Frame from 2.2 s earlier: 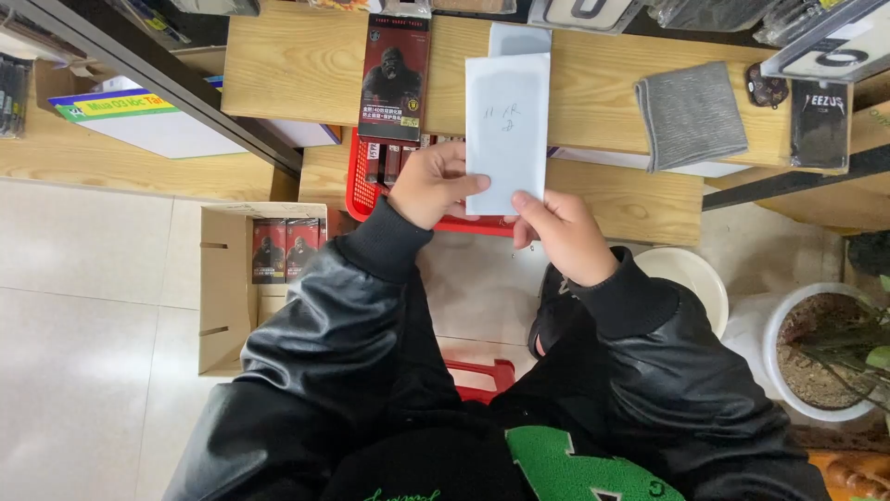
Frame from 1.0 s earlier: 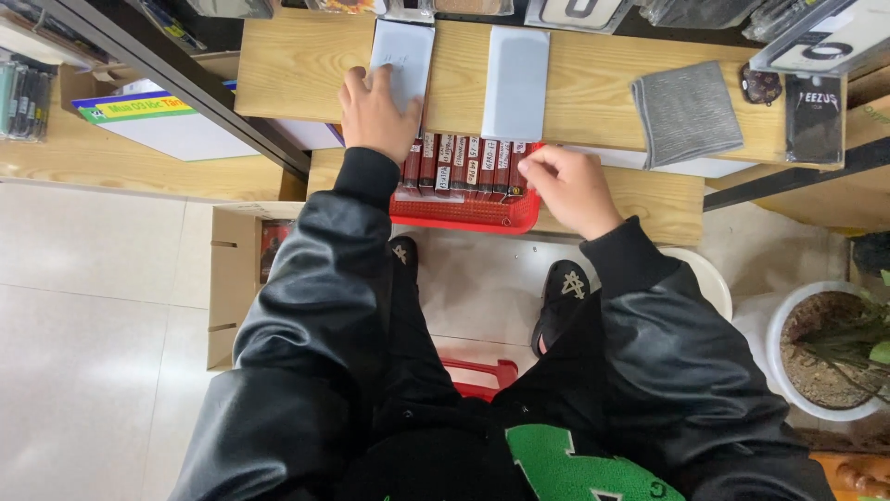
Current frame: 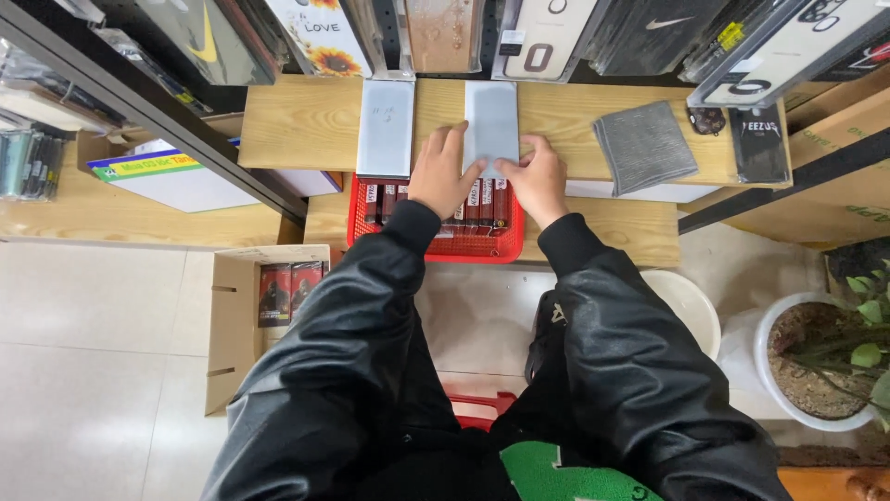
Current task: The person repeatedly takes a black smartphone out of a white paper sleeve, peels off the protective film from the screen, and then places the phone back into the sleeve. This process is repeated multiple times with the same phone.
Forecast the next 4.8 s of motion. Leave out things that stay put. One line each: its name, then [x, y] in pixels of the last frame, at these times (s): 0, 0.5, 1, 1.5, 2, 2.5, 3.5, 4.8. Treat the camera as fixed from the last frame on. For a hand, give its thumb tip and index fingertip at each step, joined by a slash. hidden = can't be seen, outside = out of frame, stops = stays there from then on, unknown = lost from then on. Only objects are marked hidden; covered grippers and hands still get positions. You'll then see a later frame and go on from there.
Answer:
plain white paper sleeve: [491, 128] [501, 97] [441, 32] [455, 101] [459, 106] [497, 188] [503, 219] [428, 99]
black glass screen protector: hidden hidden hidden hidden [492, 127] [531, 189] [570, 191] [479, 224]
left hand: [483, 161]/[467, 124] [471, 137]/[455, 127] [445, 114]/[495, 124] [465, 153]/[521, 167] [467, 159]/[517, 174] [498, 219]/[562, 237] [494, 231]/[566, 260] [449, 189]/[501, 197]
right hand: [497, 162]/[522, 139] [526, 164]/[525, 165] [479, 210]/[477, 226] [470, 246]/[480, 264] [506, 228]/[504, 235] [551, 194]/[508, 164] [627, 135]/[582, 123] [511, 213]/[493, 160]

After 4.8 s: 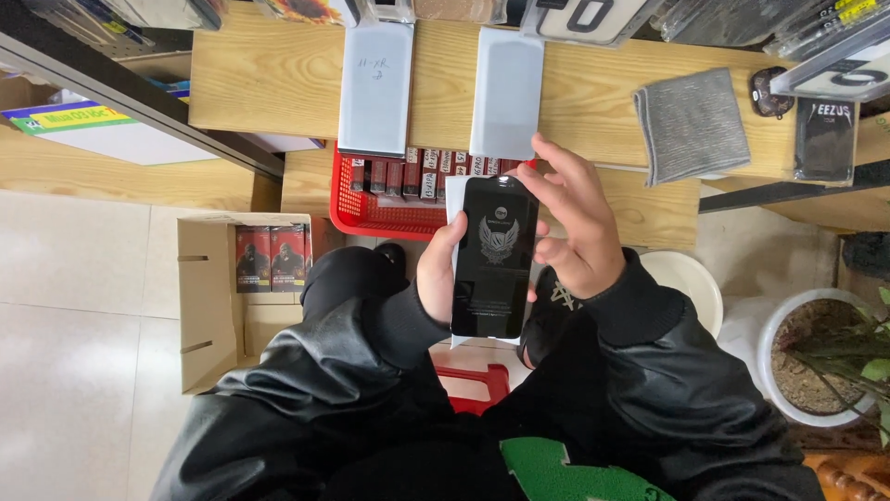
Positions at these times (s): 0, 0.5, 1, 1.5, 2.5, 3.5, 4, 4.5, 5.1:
plain white paper sleeve: [453, 202] [427, 180] [404, 163] [447, 193] [417, 161] [454, 180] [431, 172] [477, 213] [473, 205]
black glass screen protector: [495, 256] [475, 236] [454, 220] [484, 251] [464, 221] [486, 243] [470, 229] [498, 265] [498, 258]
left hand: [458, 206]/[523, 215] [438, 179]/[501, 172] [413, 179]/[473, 152] [452, 206]/[518, 225] [414, 166]/[491, 168] [453, 205]/[508, 206] [422, 173]/[506, 181] [472, 201]/[516, 201] [481, 220]/[517, 201]
right hand: [540, 252]/[519, 170] [491, 313]/[460, 238] [473, 376]/[426, 317] [526, 265]/[494, 196] [473, 348]/[434, 288] [525, 288]/[500, 195] [464, 338]/[428, 278] [505, 278]/[481, 201] [520, 250]/[519, 161]

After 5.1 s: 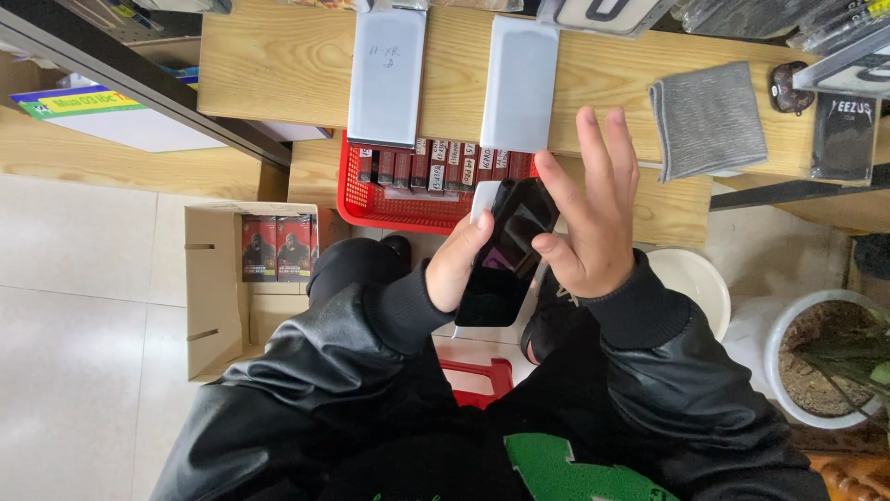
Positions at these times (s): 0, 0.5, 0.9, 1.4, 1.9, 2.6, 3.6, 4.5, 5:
plain white paper sleeve: [484, 198] [454, 180] [423, 215] [411, 248] [429, 222] [452, 261] [458, 229] [496, 232] [502, 213]
black glass screen protector: [508, 252] [502, 233] [464, 194] [424, 167] [454, 182] [433, 179] [481, 205] [514, 257] [518, 227]
left hand: [492, 213]/[528, 194] [464, 186]/[509, 186] [415, 149]/[496, 146] [369, 134]/[400, 90] [402, 147]/[411, 96] [371, 140]/[408, 98] [475, 177]/[469, 120] [540, 280]/[541, 175] [546, 253]/[517, 138]
right hand: [532, 244]/[533, 153] [538, 246]/[545, 146] [518, 288]/[502, 191] [522, 315]/[483, 234] [504, 338]/[462, 266] [528, 314]/[497, 235] [517, 329]/[474, 263] [556, 278]/[528, 206] [540, 218]/[544, 151]

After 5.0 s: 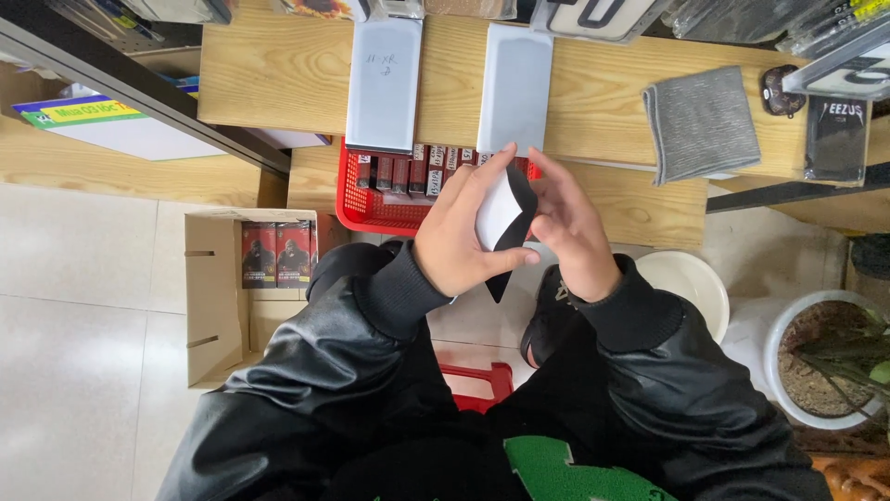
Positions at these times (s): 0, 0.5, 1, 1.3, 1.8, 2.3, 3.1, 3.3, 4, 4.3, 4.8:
plain white paper sleeve: [498, 216] [465, 201] [475, 206] [475, 216] [465, 225] [464, 225] [468, 229] [468, 230] [469, 229] [495, 212] [506, 196]
black glass screen protector: [515, 230] [559, 223] [573, 218] [576, 215] [575, 211] [573, 212] [583, 216] [584, 219] [581, 217] [607, 200] [633, 177]
left hand: [542, 255]/[512, 142] [487, 203]/[473, 125] [494, 213]/[493, 133] [486, 218]/[501, 139] [471, 206]/[501, 135] [465, 193]/[505, 138] [459, 206]/[504, 141] [461, 214]/[506, 140] [467, 208]/[507, 143] [492, 194]/[515, 181] [483, 202]/[503, 183]
right hand: [536, 221]/[540, 155] [622, 172]/[540, 142] [641, 186]/[549, 148] [638, 176]/[530, 158] [640, 168]/[526, 170] [640, 164]/[543, 163] [646, 181]/[532, 172] [648, 185]/[546, 176] [637, 172]/[547, 173] [690, 160]/[570, 155] [725, 165]/[699, 106]

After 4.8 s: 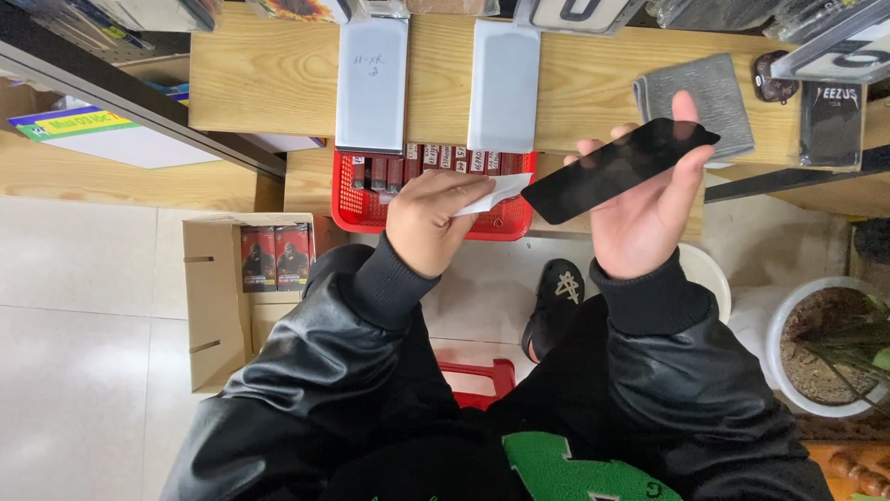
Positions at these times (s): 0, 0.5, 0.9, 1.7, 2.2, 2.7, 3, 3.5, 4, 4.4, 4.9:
plain white paper sleeve: [494, 193] [492, 208] [493, 240] [489, 244] [476, 220] [487, 200] [519, 241] [467, 189] [511, 235] [499, 252] [485, 265]
black glass screen protector: [619, 170] [552, 179] [518, 181] hidden hidden hidden hidden hidden hidden hidden hidden
left hand: [471, 200]/[490, 181] [499, 208]/[505, 204] [507, 211]/[508, 202] [508, 209]/[506, 200] [472, 173]/[471, 180] [466, 177]/[477, 201] [515, 216]/[498, 245] [441, 164]/[454, 198] [509, 212]/[491, 233] [523, 218]/[504, 215] [485, 187]/[485, 216]
right hand: [709, 156]/[683, 97] [581, 195]/[591, 139] [547, 206]/[526, 158] [523, 220]/[507, 191] [472, 260]/[463, 246] [468, 261]/[464, 274] [549, 191]/[540, 217] [462, 275]/[465, 287] [535, 195]/[523, 224] [523, 197]/[525, 237] [499, 224]/[517, 261]

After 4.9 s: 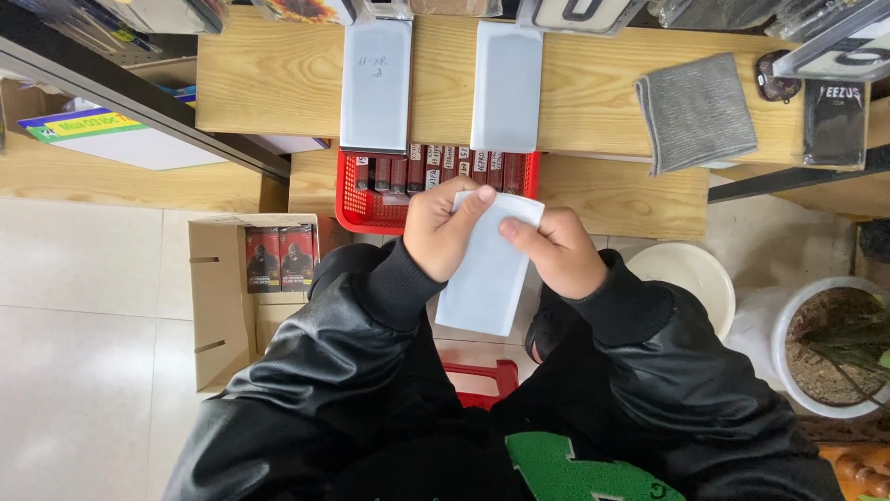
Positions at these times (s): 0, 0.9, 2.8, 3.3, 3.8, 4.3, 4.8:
plain white paper sleeve: [489, 262] [457, 169] hidden [366, 121] stops
plain white paper sleeve: [506, 86] [506, 86] [506, 86] [506, 86] [500, 127] [494, 137] [445, 165]
left hand: [489, 185]/[489, 213] [429, 143]/[434, 150] unknown
right hand: [503, 221]/[521, 258] [482, 231]/[478, 261] [584, 144]/[580, 160] [557, 126]/[560, 142] [520, 127]/[546, 133] [536, 131]/[548, 129] [516, 210]/[518, 209]

